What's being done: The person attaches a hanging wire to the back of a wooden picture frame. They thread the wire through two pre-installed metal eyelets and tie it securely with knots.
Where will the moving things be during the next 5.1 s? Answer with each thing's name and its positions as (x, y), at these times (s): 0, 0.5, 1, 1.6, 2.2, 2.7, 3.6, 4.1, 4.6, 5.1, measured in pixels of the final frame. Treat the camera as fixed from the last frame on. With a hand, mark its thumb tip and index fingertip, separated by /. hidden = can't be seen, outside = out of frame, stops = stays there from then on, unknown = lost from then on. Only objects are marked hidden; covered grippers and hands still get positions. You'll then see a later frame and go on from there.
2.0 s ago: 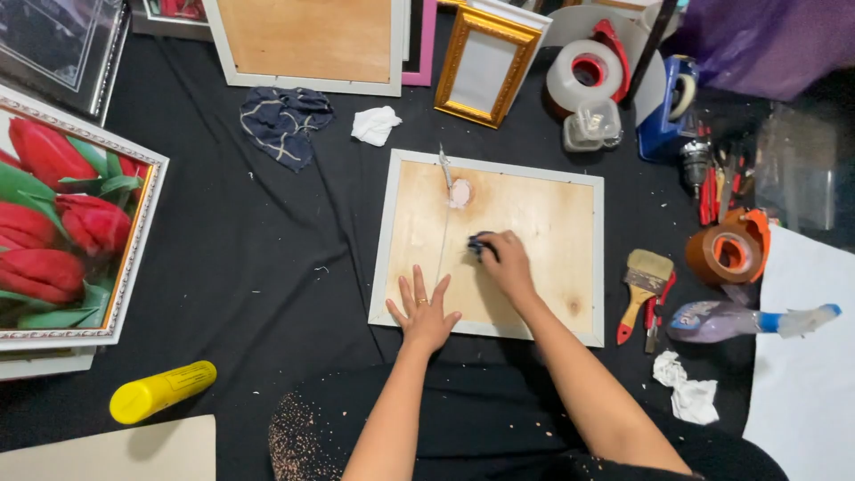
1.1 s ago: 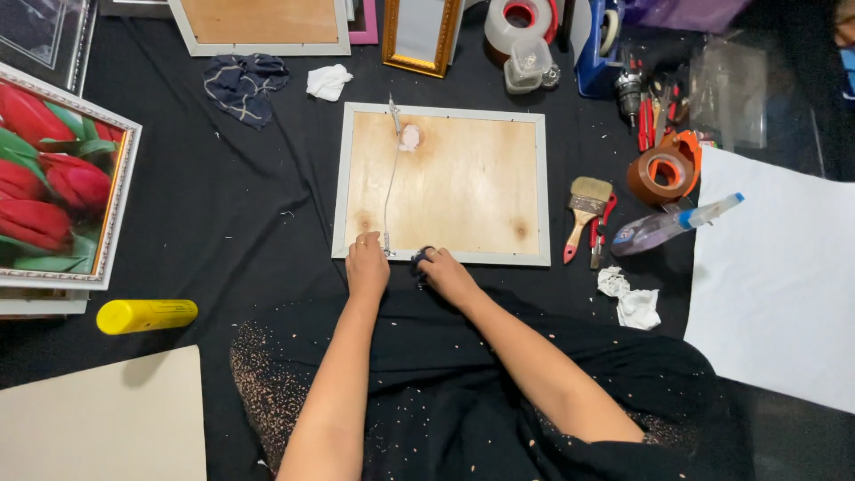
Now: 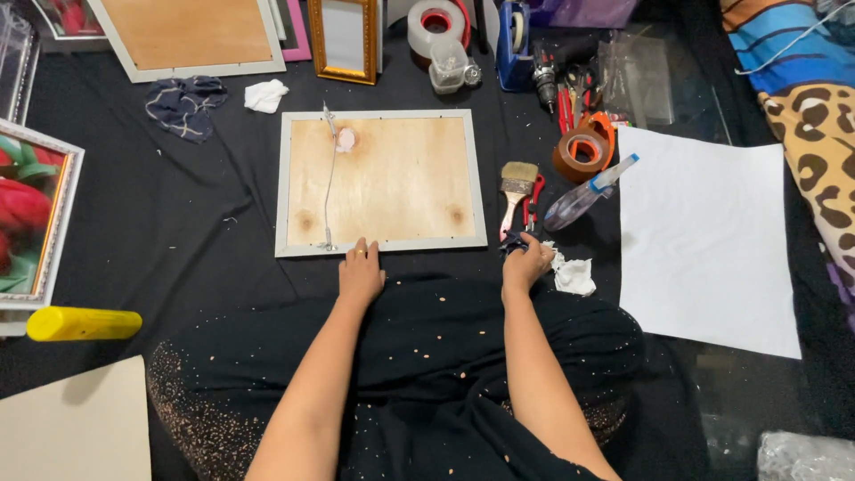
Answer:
silver-white hanging wire: (330, 182) (330, 182) (330, 182) (330, 182) (330, 182) (330, 182) (330, 182) (330, 182) (334, 189) (345, 191)
small dark navy rag: (513, 243) (525, 256) stops
left hand: (382, 272)/(374, 245) (339, 256)/(322, 260) (295, 236)/(268, 234) (301, 256)/(283, 254) (292, 254)/(276, 250) (318, 254)/(285, 240) (387, 255)/(388, 255) (380, 252)/(377, 246) (338, 251)/(327, 253) (350, 247)/(354, 249)
right hand: (523, 251)/(519, 239) (481, 242)/(490, 231) (466, 235)/(484, 228) (475, 243)/(493, 241) (479, 246)/(490, 236) (478, 246)/(487, 239) (480, 247)/(489, 226) (499, 243)/(499, 235) (477, 252)/(473, 250) (474, 257)/(472, 256)

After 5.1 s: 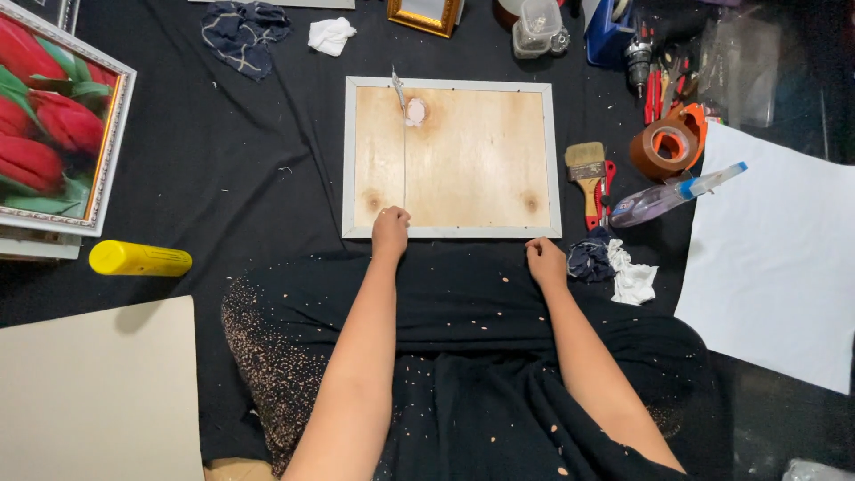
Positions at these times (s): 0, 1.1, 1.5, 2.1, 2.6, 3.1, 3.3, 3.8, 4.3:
left hand: (405, 219)/(408, 221) (403, 221)/(397, 225) (401, 213)/(394, 218) (405, 229)/(397, 232) (400, 234)/(401, 231) stops
right hand: (532, 247)/(528, 245) (414, 262)/(413, 230) (414, 265)/(412, 229) (417, 260)/(416, 236) (417, 259)/(415, 237) (418, 257)/(415, 237) (418, 254)/(417, 239) (409, 230)/(411, 230) (407, 233)/(410, 233)

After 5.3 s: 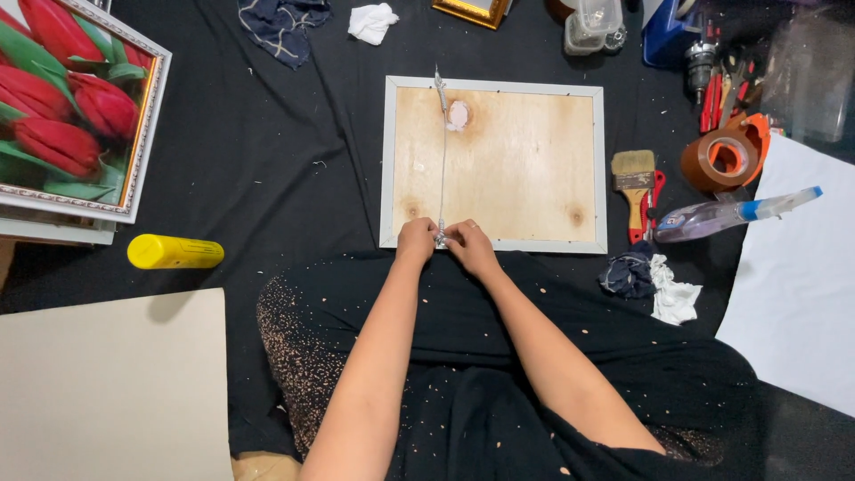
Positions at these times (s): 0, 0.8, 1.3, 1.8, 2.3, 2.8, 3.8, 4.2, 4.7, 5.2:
left hand: (436, 232)/(436, 235) (441, 247)/(439, 238) (418, 221)/(417, 225) (441, 226)/(437, 229) (445, 236)/(437, 233) (428, 226)/(434, 219) (442, 218)/(445, 226) (438, 233)/(437, 225) (436, 226)/(432, 224) (433, 226)/(441, 232)
right hand: (444, 241)/(446, 234) (451, 230)/(454, 236) (446, 244)/(440, 233) (448, 243)/(441, 230) (451, 239)/(451, 230) (450, 239)/(442, 226) (440, 239)/(441, 220) (442, 235)/(445, 231) (453, 223)/(446, 211) (446, 240)/(439, 216)

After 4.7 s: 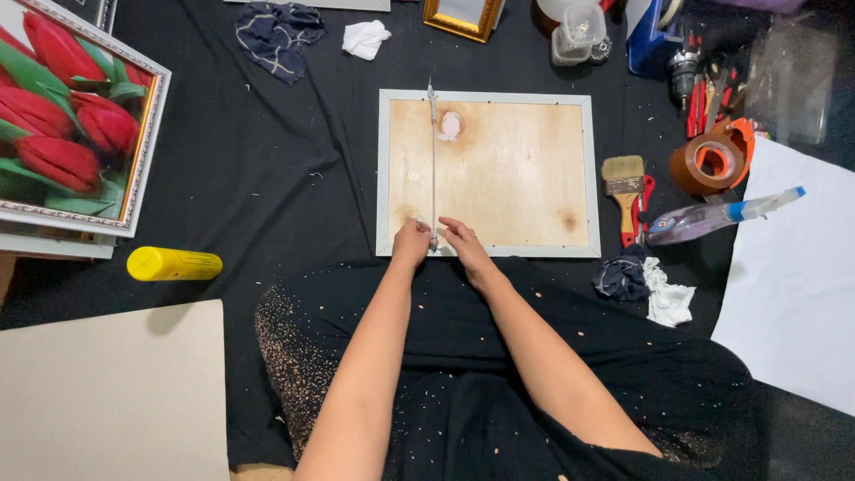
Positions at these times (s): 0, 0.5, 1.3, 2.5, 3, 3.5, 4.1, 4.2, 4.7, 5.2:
right hand: (446, 230)/(440, 218) (440, 247)/(433, 224) (447, 232)/(444, 221) (461, 218)/(446, 214) (445, 232)/(442, 231) (440, 250)/(435, 232) (440, 246)/(438, 226) (440, 245)/(439, 230) (459, 225)/(449, 223) (442, 249)/(437, 231)

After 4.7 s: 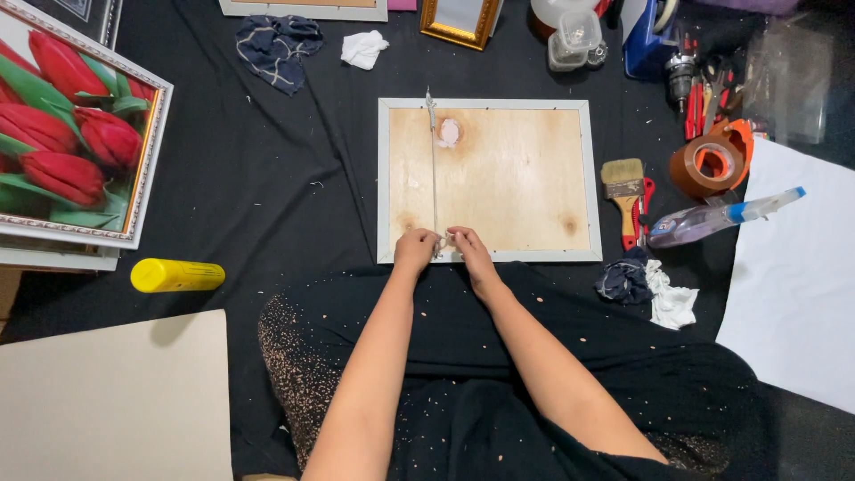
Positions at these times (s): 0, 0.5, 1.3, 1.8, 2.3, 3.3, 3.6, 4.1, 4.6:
left hand: (436, 235)/(438, 236) (430, 232)/(421, 238) (445, 241)/(441, 245) (441, 251)/(442, 243) (434, 237)/(427, 239) (440, 247)/(443, 246) (442, 253)/(444, 243) (437, 243)/(429, 241) (438, 237)/(435, 241)
right hand: (457, 229)/(447, 227) (441, 253)/(435, 235) (438, 253)/(438, 238) (456, 246)/(449, 249) (453, 225)/(451, 217) (448, 236)/(445, 233) (459, 242)/(457, 242) (455, 244)/(458, 232) (439, 259)/(438, 234)

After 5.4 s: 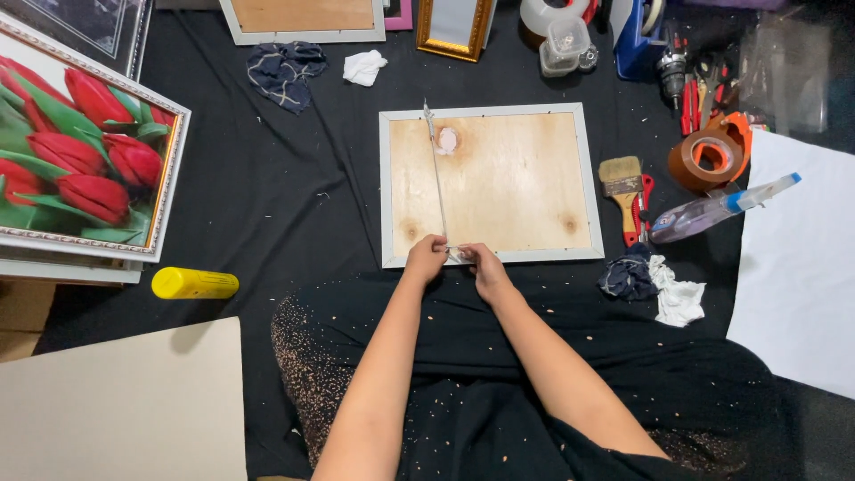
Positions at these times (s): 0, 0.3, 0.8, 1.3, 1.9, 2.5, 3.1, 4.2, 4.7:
left hand: (444, 255)/(445, 242) (438, 241)/(440, 243) (438, 240)/(434, 241) (444, 243)/(446, 246) (447, 246)/(445, 243) (443, 244)/(435, 243) (441, 218)/(452, 234) (442, 266)/(445, 256) (444, 241)/(444, 247)
right hand: (464, 243)/(462, 249) (497, 229)/(482, 236) (482, 235)/(464, 245) (446, 239)/(446, 236) (425, 204)/(431, 175) (450, 247)/(446, 240) (446, 251)/(437, 227) (473, 282)/(470, 291) (526, 246)/(510, 261)

